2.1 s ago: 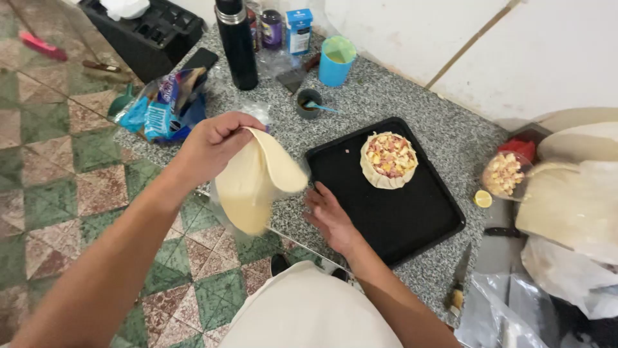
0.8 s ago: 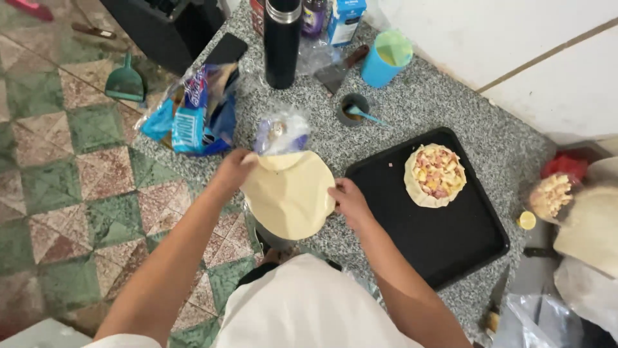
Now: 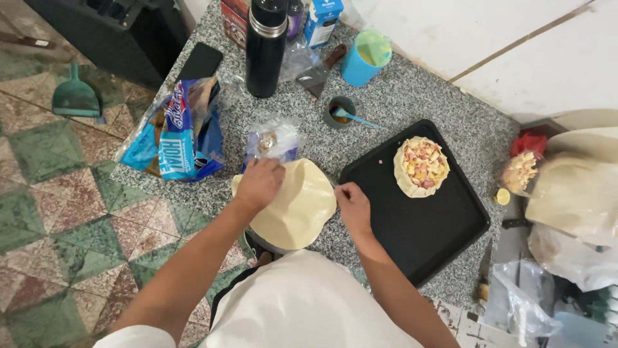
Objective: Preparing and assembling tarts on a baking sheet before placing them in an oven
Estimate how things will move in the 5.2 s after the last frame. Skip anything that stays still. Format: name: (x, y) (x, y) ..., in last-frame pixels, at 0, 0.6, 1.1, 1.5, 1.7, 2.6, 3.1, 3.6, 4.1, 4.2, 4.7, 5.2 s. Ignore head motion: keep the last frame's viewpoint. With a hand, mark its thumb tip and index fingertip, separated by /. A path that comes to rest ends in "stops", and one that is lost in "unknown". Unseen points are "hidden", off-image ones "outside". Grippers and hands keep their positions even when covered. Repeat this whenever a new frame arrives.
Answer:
round pastry dough sheet: (294, 206) (291, 206) (288, 209) (287, 210) (288, 209) (285, 209) (280, 212) (287, 200) (284, 200) (285, 201) (287, 198) (285, 203)
left hand: (282, 180)/(281, 173) (283, 159)/(284, 159) (276, 177)/(276, 175) (275, 179)/(273, 178) (275, 176)/(274, 176) (267, 185)/(266, 182) (266, 182)/(266, 181) (266, 193)/(265, 192) (281, 198)/(277, 177) (286, 185)/(283, 173) (269, 194)/(268, 191) (300, 183)/(300, 180)
right hand: (336, 191)/(336, 192) (310, 154)/(302, 147) (282, 179)/(278, 172) (277, 186)/(270, 168) (280, 182)/(276, 173) (270, 185)/(265, 167) (274, 184)/(271, 171) (285, 148)/(278, 142) (288, 176)/(298, 172) (294, 168)/(297, 166) (300, 151)/(299, 153) (312, 165)/(313, 157)

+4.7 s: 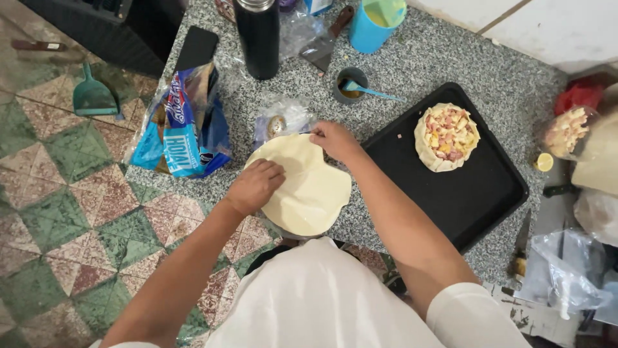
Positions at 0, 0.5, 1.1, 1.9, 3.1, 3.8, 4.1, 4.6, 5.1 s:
round pastry dough sheet: (301, 186) (301, 190) (295, 185) (296, 181) (310, 171) (315, 173) (311, 171) (312, 163) (313, 161)
clear plastic film: hidden hidden hidden hidden (191, 80) (193, 148) (131, 157) (237, 83) (237, 84)
left hand: (282, 183)/(281, 180) (315, 168)/(314, 165) (328, 180)/(328, 174) (306, 204)/(306, 201) outside (115, 90)/(122, 89) outside (216, 100)/(219, 71) (303, 194)/(303, 191)
right hand: (310, 135)/(310, 137) (325, 148)/(326, 138) (334, 158)/(330, 136) (335, 183)/(326, 170) (335, 189)/(326, 172) (294, 167)/(292, 150) (309, 149)/(305, 143) (318, 207)/(318, 183) (314, 210)/(325, 194)

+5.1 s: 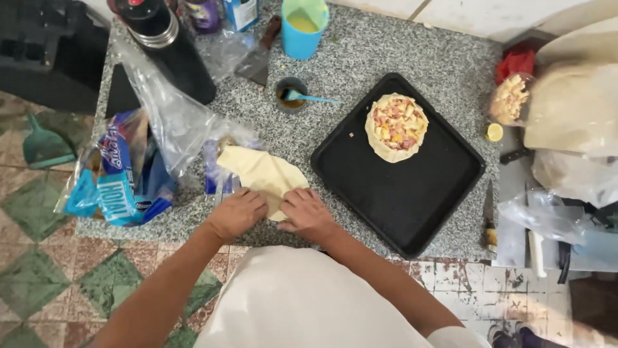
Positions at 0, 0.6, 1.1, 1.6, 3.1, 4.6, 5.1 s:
round pastry dough sheet: (267, 178) (268, 174) (270, 158) (315, 140) (397, 194) (428, 156) (407, 158)
black baking tray: (398, 165) (398, 165) (398, 165) (398, 165) (398, 165) (401, 167) (391, 182)
left hand: (264, 212)/(264, 210) (272, 208)/(272, 202) (254, 150)/(253, 139) (272, 127)/(273, 126) (408, 256)/(417, 250) (328, 179)/(323, 168) (333, 224)/(325, 221)
right hand: (275, 227)/(284, 209) (279, 225)/(284, 206) (287, 157)/(290, 156) (367, 161)/(370, 142) (440, 248)/(436, 247) (463, 130)/(455, 117) (440, 151)/(443, 133)

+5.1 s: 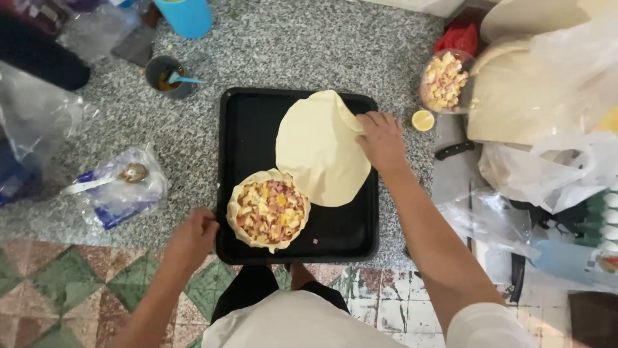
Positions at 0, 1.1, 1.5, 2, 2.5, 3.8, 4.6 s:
round pastry dough sheet: (323, 149) (328, 154) (327, 152) (329, 154) (329, 154) (336, 148) (335, 148)
left hand: (214, 222)/(209, 218) (326, 102)/(325, 94) (328, 104)/(324, 106) (331, 108)/(330, 107) (336, 105)/(336, 103) (356, 108)/(359, 106) (338, 122)/(330, 91)
right hand: (359, 141)/(360, 119) (346, 109)/(346, 104) (342, 113)/(339, 110) (344, 105)/(349, 94) (353, 115)/(359, 108) (355, 115)/(368, 100) (353, 110)/(355, 106)

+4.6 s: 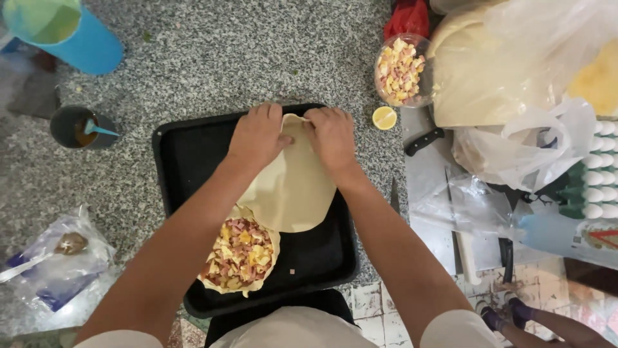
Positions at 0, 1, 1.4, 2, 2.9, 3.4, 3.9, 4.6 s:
round pastry dough sheet: (290, 178) (268, 178) (268, 178) (268, 178) (262, 168) (260, 164) (263, 165) (257, 164)
black baking tray: (255, 210) (255, 210) (256, 215) (270, 203) stops
left hand: (293, 141)/(276, 109) (259, 130)/(263, 107) (162, 192)/(161, 198) (197, 258)/(206, 262) (254, 139)/(236, 121) (231, 110)/(230, 108) (257, 117)/(259, 96) (258, 120)/(253, 108)
right hand: (305, 125)/(307, 120) (307, 131)/(315, 104) (349, 250)/(357, 233) (363, 157)/(359, 142) (260, 109)/(259, 102) (263, 122)/(261, 105) (273, 113)/(276, 108) (274, 117)/(273, 109)

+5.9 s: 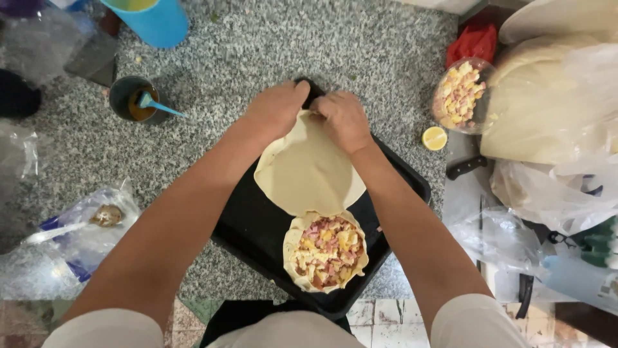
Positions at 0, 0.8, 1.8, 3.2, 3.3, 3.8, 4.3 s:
round pastry dough sheet: (309, 165) (308, 164) (314, 165) (303, 178) (306, 169) stops
clear bowl of ham and cheese filling: (463, 96) (463, 96) (464, 98) (325, 141) (350, 134) (436, 126) (418, 107)
left hand: (288, 109)/(304, 88) (285, 122)/(295, 120) (275, 126)/(298, 117) (280, 129)/(303, 113) (285, 131)/(300, 112) (277, 125)/(301, 114) (276, 124)/(301, 110)
right hand: (318, 113)/(314, 111) (310, 109)/(313, 104) (482, 109)/(474, 117) (341, 145)/(349, 110) (362, 143)/(385, 115) (445, 131)/(449, 131) (301, 159)/(304, 131)

